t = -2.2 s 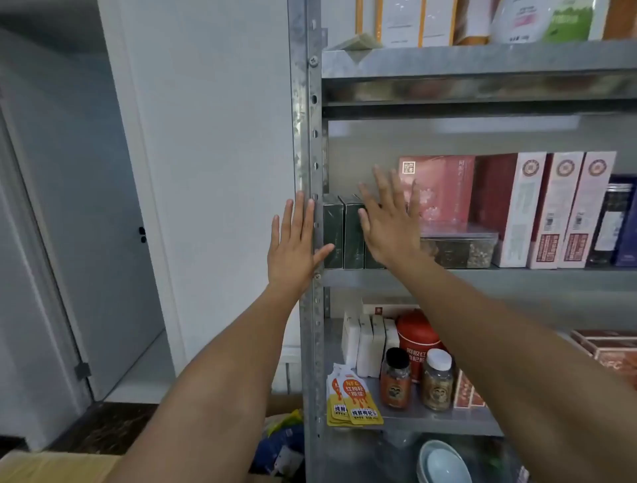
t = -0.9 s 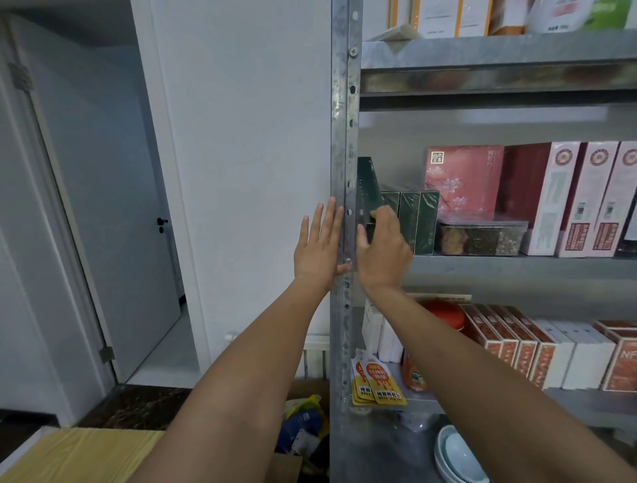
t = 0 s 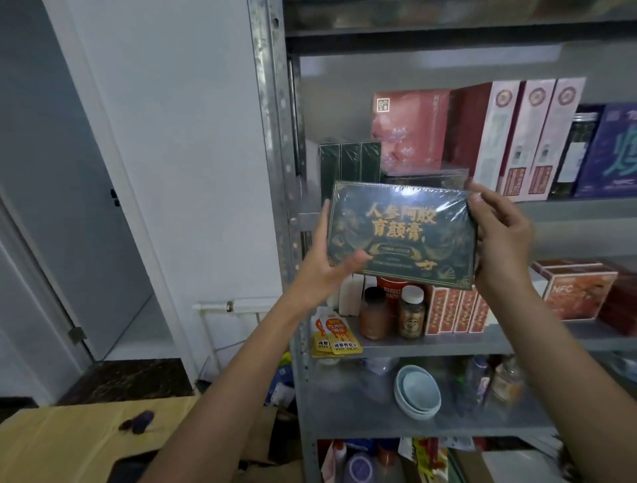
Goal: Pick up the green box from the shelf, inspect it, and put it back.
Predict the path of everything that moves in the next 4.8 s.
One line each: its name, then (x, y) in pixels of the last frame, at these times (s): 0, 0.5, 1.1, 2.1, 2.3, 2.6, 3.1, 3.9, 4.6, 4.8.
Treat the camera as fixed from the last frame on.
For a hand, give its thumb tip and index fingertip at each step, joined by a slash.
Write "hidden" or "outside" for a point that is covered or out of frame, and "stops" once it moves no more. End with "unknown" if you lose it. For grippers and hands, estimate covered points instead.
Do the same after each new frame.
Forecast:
dark green box with gold lettering: (401, 234) (433, 232) (440, 227) (455, 248) (451, 271) (439, 289) (423, 279) (434, 273) (474, 279) (485, 274)
left hand: (376, 254)/(332, 203) (413, 285)/(360, 204) (419, 276)/(370, 200) (432, 285)/(430, 238) (444, 264)/(405, 206) (453, 272)/(420, 235) (379, 222)/(375, 244) (396, 293)/(410, 256) (433, 304)/(426, 260) (484, 320)/(455, 251)
right hand: (470, 196)/(466, 184) (492, 206)/(495, 179) (461, 284)/(494, 206) (468, 267)/(483, 203) (468, 267)/(484, 216) (430, 285)/(437, 230) (473, 265)/(473, 238) (464, 259)/(455, 261) (545, 236)/(501, 231) (556, 229)/(514, 234)

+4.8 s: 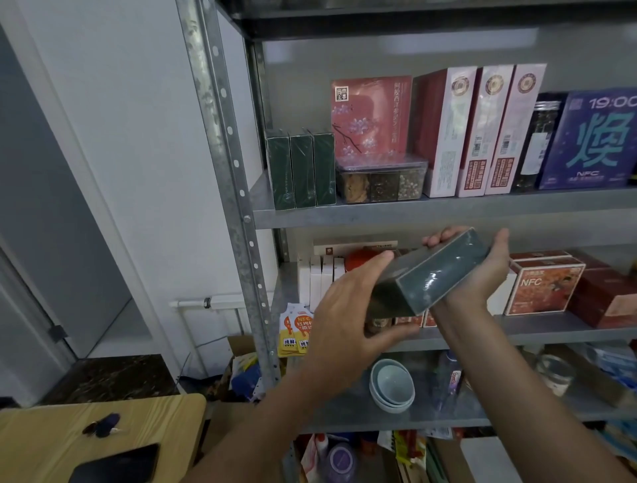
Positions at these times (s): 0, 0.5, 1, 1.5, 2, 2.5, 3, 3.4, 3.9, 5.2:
dark green box with gold lettering: (426, 276) (328, 272) (312, 244) (273, 205) (253, 193) (254, 185) (255, 180) (255, 173) stops
dark green box with gold lettering: (280, 171) (280, 171) (280, 171) (280, 171) (280, 171) (280, 171) (258, 132) (247, 133) (252, 165) (352, 278)
left hand: (419, 325)/(391, 253) (256, 235)/(290, 244) (294, 239)/(288, 206) (304, 277)/(272, 194) (284, 245)/(245, 161) (280, 223)/(248, 153) (264, 207)/(253, 138) (262, 202)/(247, 137) (267, 191)/(251, 126) (375, 309)/(356, 286)
right hand: (501, 227)/(453, 234) (362, 303)/(368, 251) (326, 292)/(341, 237) (286, 249)/(288, 185) (288, 151)/(273, 105) (281, 172)/(271, 124) (267, 191)/(276, 167) (262, 177)/(274, 167) (280, 177)/(293, 159) (395, 295)/(372, 292)

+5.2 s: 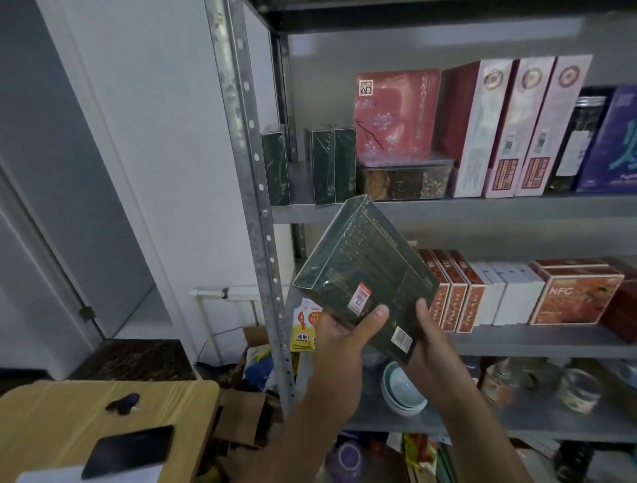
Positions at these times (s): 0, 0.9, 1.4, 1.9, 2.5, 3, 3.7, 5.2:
dark green box with gold lettering: (368, 278) (374, 293) (385, 293) (387, 289) (404, 272) (375, 244) (353, 257) (289, 110)
left hand: (390, 310)/(372, 286) (329, 290)/(330, 288) (400, 295)/(392, 268) (322, 268)/(346, 271) (323, 263)/(317, 227) (368, 289)/(352, 250) (343, 301)/(341, 248) (284, 179)/(266, 121)
right hand: (412, 297)/(389, 292) (411, 311)/(402, 296) (355, 339)/(382, 278) (447, 283)/(455, 248) (439, 264)/(482, 223) (444, 246)/(467, 194) (419, 260)/(430, 234) (331, 124)/(353, 83)

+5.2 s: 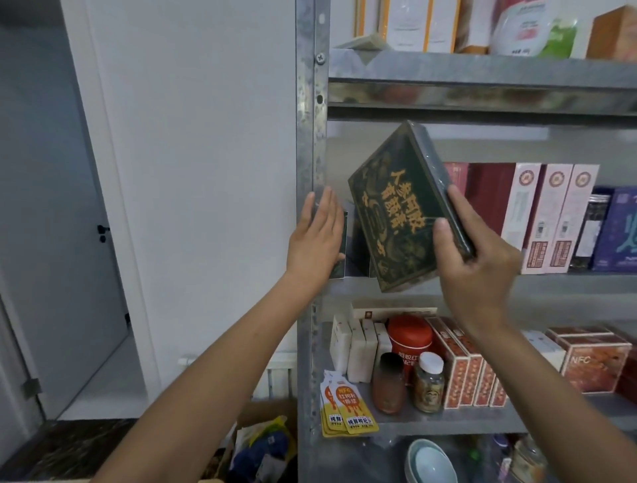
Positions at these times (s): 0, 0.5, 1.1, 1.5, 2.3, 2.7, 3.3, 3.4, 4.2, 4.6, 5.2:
dark green box with gold lettering: (409, 207) (373, 212) (361, 243) stops
dark green box with gold lettering: (377, 240) (377, 240) (377, 240) (377, 240) (414, 257) (467, 371) (421, 393) (425, 389) (442, 372) (432, 374) (416, 401)
left hand: (340, 253)/(329, 200) (346, 252)/(338, 199) (347, 245)/(333, 204) (345, 241)/(336, 204) (359, 268)/(336, 229) (356, 322)/(369, 327) (377, 374)/(380, 376) (379, 370)/(382, 371) (425, 404)/(418, 368) (441, 388)/(422, 366) (361, 351)/(364, 359)
right hand: (442, 221)/(459, 187) (376, 182)/(380, 169) (359, 248)/(374, 207) (373, 232)/(388, 203) (410, 294)/(457, 279) (534, 356)/(547, 327) (481, 380)/(454, 363) (472, 385)/(446, 369) (494, 358)/(462, 369) (497, 355)/(471, 375) (474, 369)/(445, 356)

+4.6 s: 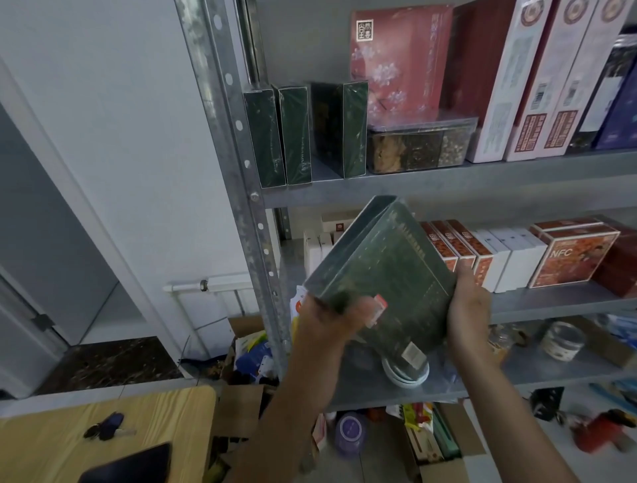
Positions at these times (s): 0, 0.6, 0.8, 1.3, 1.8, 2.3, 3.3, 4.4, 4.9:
dark green box with gold lettering: (386, 284) (367, 313) (369, 305) (371, 295) (408, 281) (422, 48) (326, 135) (322, 130) (322, 130)
dark green box with gold lettering: (348, 128) (348, 128) (348, 128) (348, 128) (348, 128) (348, 128) (348, 128) (352, 128) (436, 224)
left hand: (380, 302)/(368, 278) (300, 267)/(309, 275) (306, 256)/(307, 258) (381, 280)/(362, 274) (328, 227)/(333, 237) (298, 97)/(285, 56) (299, 99)/(287, 88) (318, 133)/(298, 84) (351, 172)/(326, 131)
right hand: (462, 258)/(431, 281) (424, 277)/(402, 264) (430, 331)/(396, 288) (370, 339)/(371, 276) (456, 299)/(490, 223) (420, 118)/(526, 96) (328, 88)/(329, 73) (332, 120)/(354, 84) (501, 204)/(552, 169)

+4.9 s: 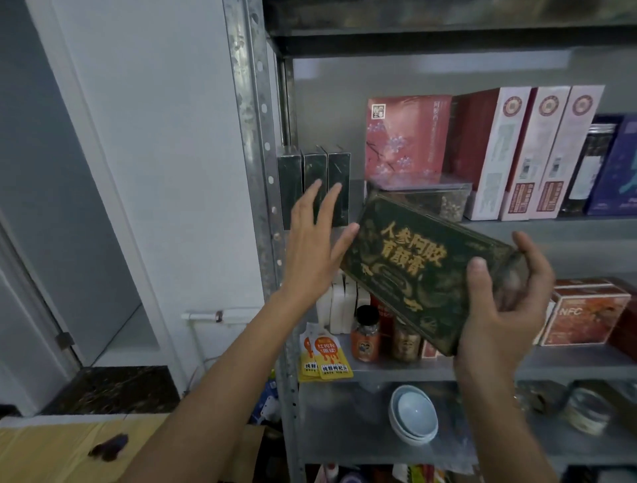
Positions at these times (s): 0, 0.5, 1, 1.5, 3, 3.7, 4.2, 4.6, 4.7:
dark green box with gold lettering: (430, 271) (401, 332) (406, 330) (405, 307) (436, 301) (421, 289) (445, 184) (378, 148) (371, 151)
left hand: (358, 223)/(340, 189) (342, 297)/(347, 298) (411, 400)/(405, 316) (430, 340)/(411, 320) (427, 320)/(429, 285) (391, 258)/(401, 280) (344, 164)/(331, 150) (333, 149)/(323, 156) (332, 150)/(323, 155)
right hand: (475, 257)/(515, 233) (465, 325)/(451, 295) (447, 328)/(433, 324) (464, 316)/(432, 323) (493, 281)/(460, 293) (451, 303)/(466, 261) (476, 226)/(498, 195) (387, 137)/(401, 118) (376, 133)/(390, 116)

